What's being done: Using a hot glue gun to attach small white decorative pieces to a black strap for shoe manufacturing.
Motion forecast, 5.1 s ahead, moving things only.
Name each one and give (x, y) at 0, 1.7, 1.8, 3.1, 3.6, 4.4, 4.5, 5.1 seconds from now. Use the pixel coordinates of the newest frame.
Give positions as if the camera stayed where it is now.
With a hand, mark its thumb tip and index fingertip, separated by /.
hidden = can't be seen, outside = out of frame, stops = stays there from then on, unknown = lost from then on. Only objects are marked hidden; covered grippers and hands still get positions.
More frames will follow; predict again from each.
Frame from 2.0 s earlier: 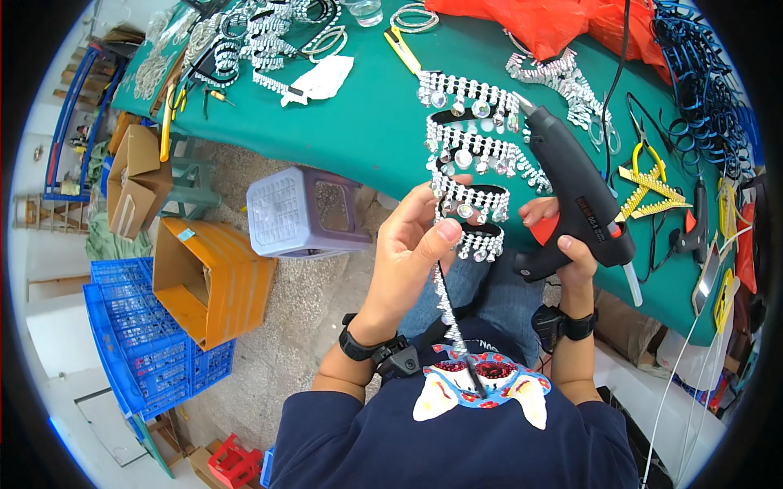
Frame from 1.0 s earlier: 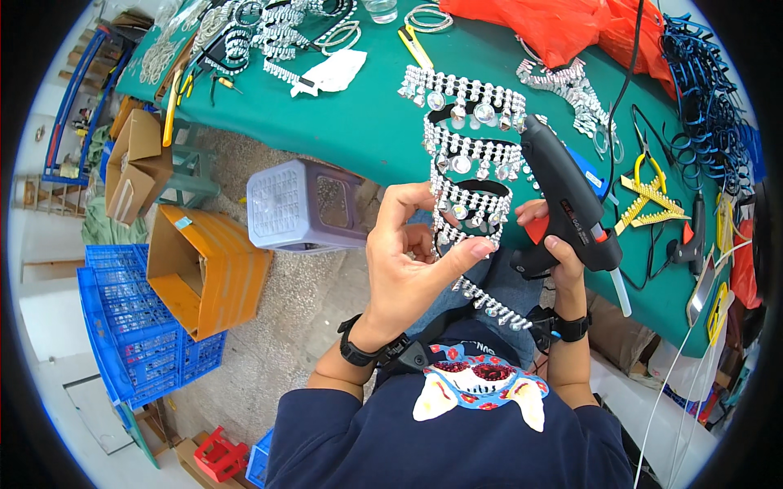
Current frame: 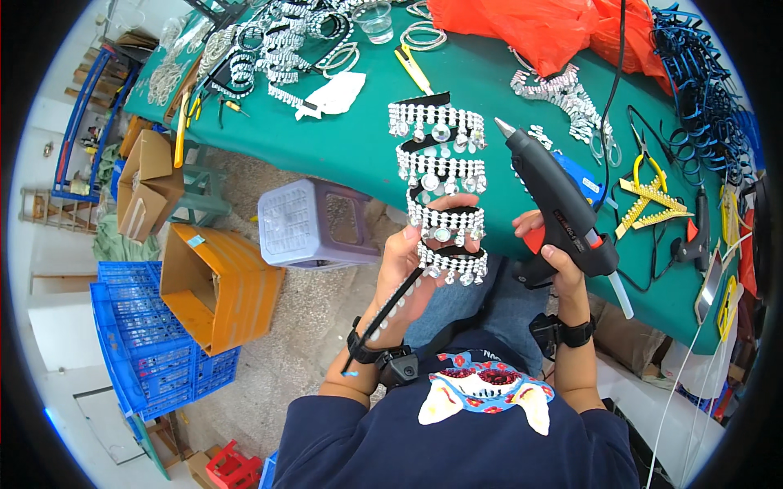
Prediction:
large black hot glue gun: (558, 208) (575, 209) (578, 205) (552, 180) (587, 253) (560, 269) (562, 272) (579, 273)
black spiral strap with white beaded trim: (442, 189) (431, 213) (435, 213) (496, 184) (504, 186) stops
left hand: (407, 220)/(465, 197) (393, 218)/(470, 234) (396, 215)/(471, 233) (486, 224)/(482, 207) (484, 220)/(483, 209) (477, 203)/(477, 196) (481, 206)/(480, 198) (488, 218)/(487, 213)
right hand: (547, 251)/(533, 217) (561, 259)/(543, 228) (566, 260)/(546, 230) (546, 224)/(522, 191) (584, 306)/(566, 273) (552, 315)/(543, 279) (556, 315)/(547, 280) (576, 317)/(567, 277)

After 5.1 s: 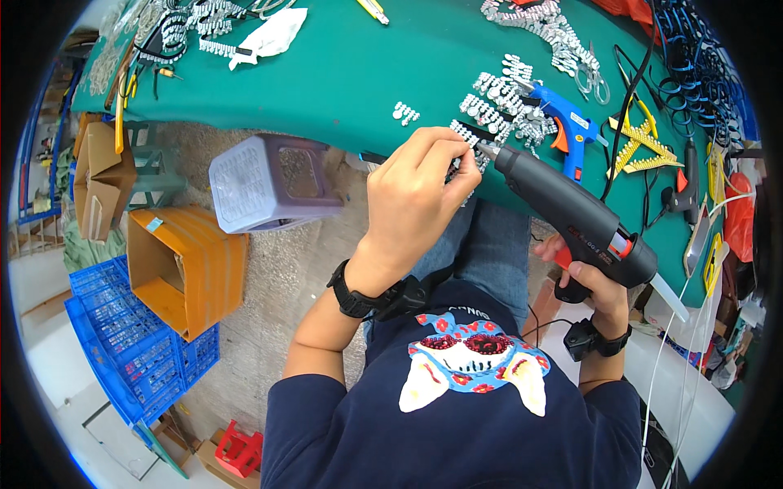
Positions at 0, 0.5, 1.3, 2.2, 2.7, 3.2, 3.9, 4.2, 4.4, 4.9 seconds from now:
large black hot glue gun: (573, 220) (578, 218) (582, 215) (570, 230) (566, 228) (648, 191) (604, 154) (604, 155) (598, 158) (572, 123)
left hand: (463, 156)/(463, 150) (466, 160)/(461, 156) (465, 161)/(465, 155) (468, 162)/(463, 158) (467, 161)/(462, 158) (466, 159)/(465, 153) (469, 143)/(463, 127) (469, 148)/(461, 135) (469, 160)/(459, 149) (462, 181)/(456, 137)
right hand: (572, 270)/(558, 223) (578, 270)/(565, 225) (581, 268)/(566, 228) (570, 280)/(572, 259) (564, 275)/(570, 255) (629, 253)/(601, 205) (587, 206)/(559, 166) (589, 210)/(559, 169) (585, 211)/(557, 172) (569, 184)/(530, 135)

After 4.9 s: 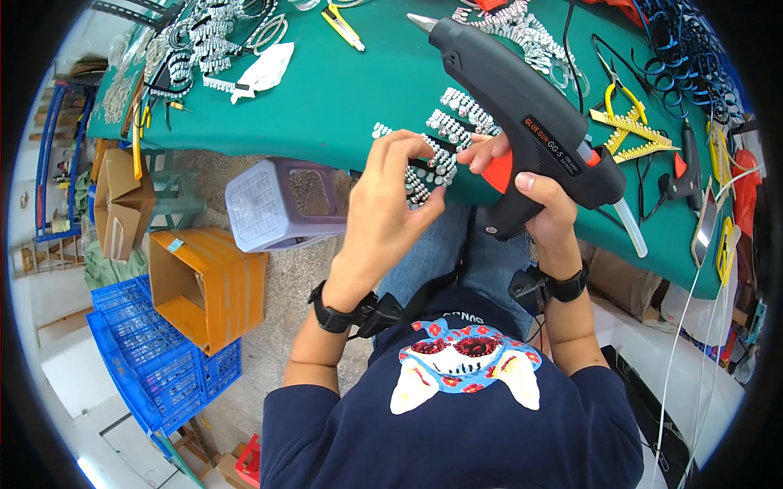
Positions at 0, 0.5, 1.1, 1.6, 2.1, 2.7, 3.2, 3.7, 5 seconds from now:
large black hot glue gun: (529, 120) (565, 126) (522, 105) (522, 99) (522, 98) (521, 96) (524, 92) (523, 90) (535, 88)
left hand: (437, 190)/(424, 150) (411, 146)/(428, 109) (427, 155)/(414, 141) (427, 157)/(417, 143) (428, 156)/(409, 147) (419, 148)/(404, 142) (420, 146)/(413, 139) (430, 144)/(417, 136) (429, 147)/(419, 132)
right hand: (529, 180)/(490, 138) (557, 216)/(516, 162) (514, 169)/(476, 130) (515, 162)/(481, 127) (515, 161)/(479, 124) (515, 158)/(479, 121) (517, 154)/(480, 114) (514, 151)/(479, 111) (532, 147)/(492, 107)

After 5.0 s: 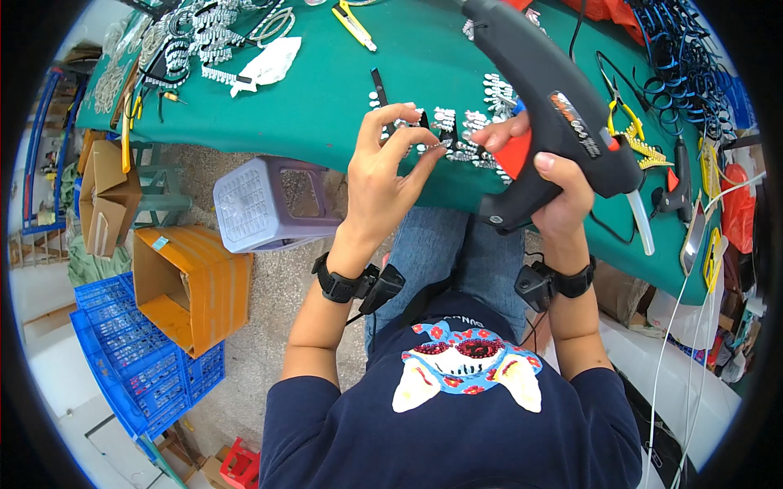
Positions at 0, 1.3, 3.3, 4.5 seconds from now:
large black hot glue gun: (555, 105) (554, 195) (549, 209) (557, 144)
right hand: (550, 162)/(511, 120) (557, 244)/(543, 207) (544, 251)/(548, 234) (542, 198)/(519, 161)

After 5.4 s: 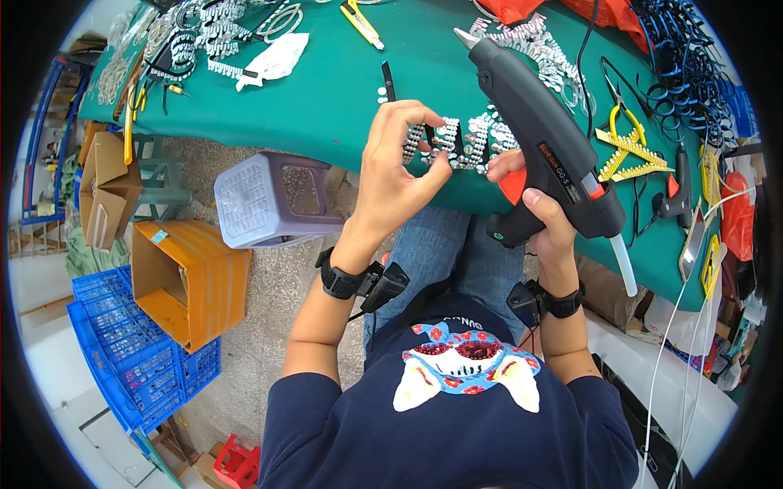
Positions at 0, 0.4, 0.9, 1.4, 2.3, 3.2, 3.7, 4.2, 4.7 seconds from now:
large black hot glue gun: (546, 144) (545, 143) (547, 148) (610, 162) (626, 160) (615, 176) (614, 177) (616, 180) hidden
black spiral strap with white beaded trim: (459, 142) (460, 143) (452, 141) (390, 89) (480, 158) (422, 88) (407, 86) (402, 86) (398, 84)
left hand: (438, 151)/(437, 122) (438, 153)/(432, 121) (400, 142)/(380, 123) (359, 139)/(366, 135) (437, 190)/(452, 177) (434, 208)/(397, 142) (446, 215)/(409, 173) (441, 223)/(396, 178) (358, 221)/(335, 145)
right hand: (529, 195)/(517, 136) (531, 195)/(513, 153) (531, 200)/(519, 143) (580, 230)/(562, 182) (607, 235)/(580, 183) (594, 260)/(568, 211) (593, 267)/(569, 218) (596, 270)/(572, 220) unknown

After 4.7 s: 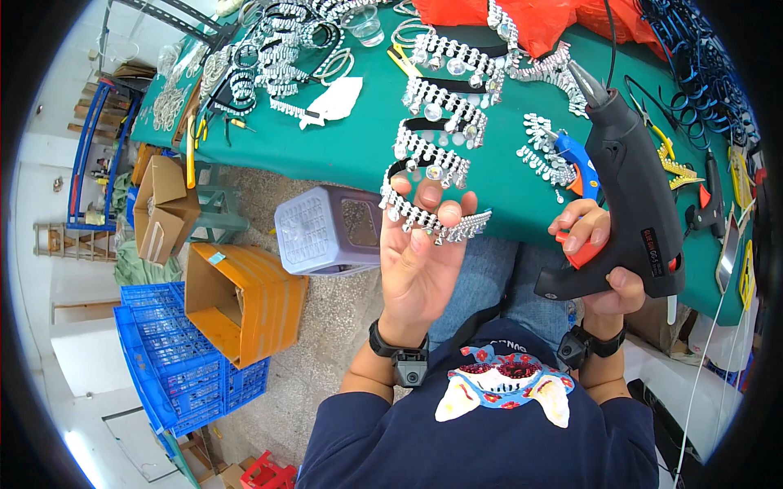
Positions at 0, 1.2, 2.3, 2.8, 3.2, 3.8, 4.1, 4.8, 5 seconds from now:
large black hot glue gun: hidden (621, 204) (589, 197) (587, 200) (585, 203) (584, 204) (585, 218) (571, 264) (572, 263)
black spiral strap with white beaded trim: (443, 132) (441, 129) (460, 159) stops
left hand: (416, 241)/(396, 181) (397, 220)/(397, 169) (429, 207)/(461, 217) (459, 221)/(459, 205) (455, 213)/(455, 207) (451, 204)/(444, 207) (459, 209)/(453, 210) (468, 217)/(464, 215) (469, 219)/(464, 214)

